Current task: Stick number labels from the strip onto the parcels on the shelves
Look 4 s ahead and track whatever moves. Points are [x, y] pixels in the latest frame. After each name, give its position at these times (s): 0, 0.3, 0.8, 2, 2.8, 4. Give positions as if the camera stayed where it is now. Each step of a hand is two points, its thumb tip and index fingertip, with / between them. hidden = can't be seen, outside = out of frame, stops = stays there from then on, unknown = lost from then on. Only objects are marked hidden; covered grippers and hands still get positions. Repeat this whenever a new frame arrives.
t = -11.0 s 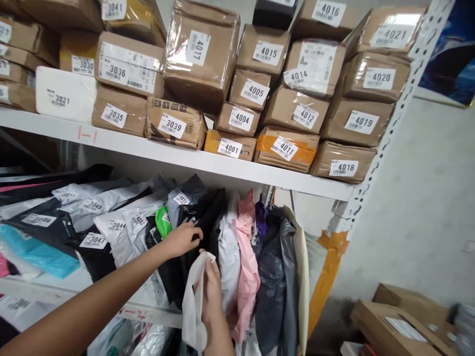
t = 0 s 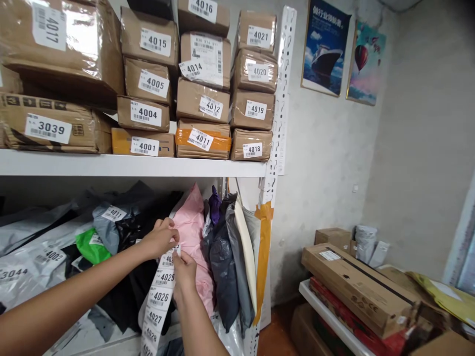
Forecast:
long strip of number labels: [160, 300] [158, 304] [161, 303] [161, 300] [221, 298] [176, 297]
pink plastic mailer: [192, 235] [191, 238] [192, 236] [192, 237] [184, 246] [177, 243]
dark grey plastic mailer: [223, 265] [223, 265] [223, 265] [223, 265] [229, 241] [227, 269]
left hand: [174, 242]/[177, 243] [175, 243]/[173, 248] [177, 241]/[170, 247] [176, 237]/[176, 235] [197, 242]/[196, 242] [198, 238]/[198, 238]
right hand: [172, 249]/[171, 252] [174, 248]/[175, 257] [174, 248]/[174, 246] [173, 248]/[172, 252] [231, 257]/[224, 254] [197, 246]/[200, 244]

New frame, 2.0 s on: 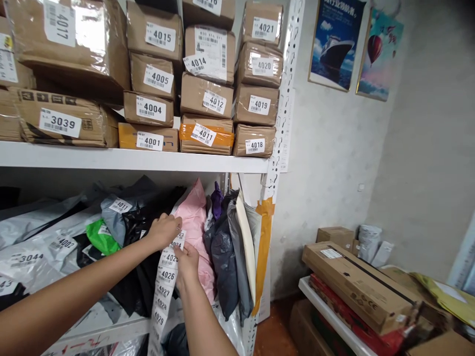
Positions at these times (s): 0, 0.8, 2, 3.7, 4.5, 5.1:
long strip of number labels: [165, 287] [221, 288] [179, 285] [234, 288] [236, 300] [237, 309]
pink plastic mailer: [194, 229] [187, 238] [178, 234] stops
small light grey mailer: hidden [208, 227] [205, 222] [209, 253] stops
dark grey plastic mailer: [224, 257] [230, 234] [227, 261] [232, 237] [236, 232] [237, 232]
left hand: [179, 229]/[179, 228] [199, 234]/[197, 235] [200, 231]/[200, 231] [209, 225]/[207, 229] [229, 217]/[223, 205] [198, 226]/[204, 210]
right hand: [176, 239]/[175, 243] [231, 250]/[225, 247] [199, 238]/[201, 237] [228, 257]/[228, 256] [233, 260]/[238, 266] [243, 264]/[239, 266]

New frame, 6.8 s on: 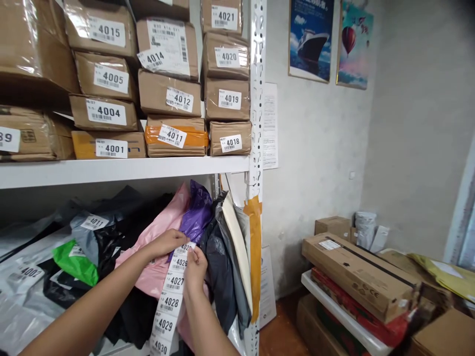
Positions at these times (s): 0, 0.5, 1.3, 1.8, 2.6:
long strip of number labels: [171, 300] [177, 301] [216, 300] [227, 287] hidden
dark grey plastic mailer: [217, 267] [217, 267] [217, 267] [242, 253] [224, 234]
number label 4025: [185, 248] [184, 248] [190, 244] [193, 240] hidden
left hand: [190, 238]/[186, 249] [187, 242]/[190, 239] [205, 238]/[201, 239] [242, 238]/[241, 235] [222, 207]/[219, 205]
right hand: [187, 247]/[188, 246] [182, 251]/[181, 254] [211, 273]/[210, 270] [234, 262]/[221, 262] unknown

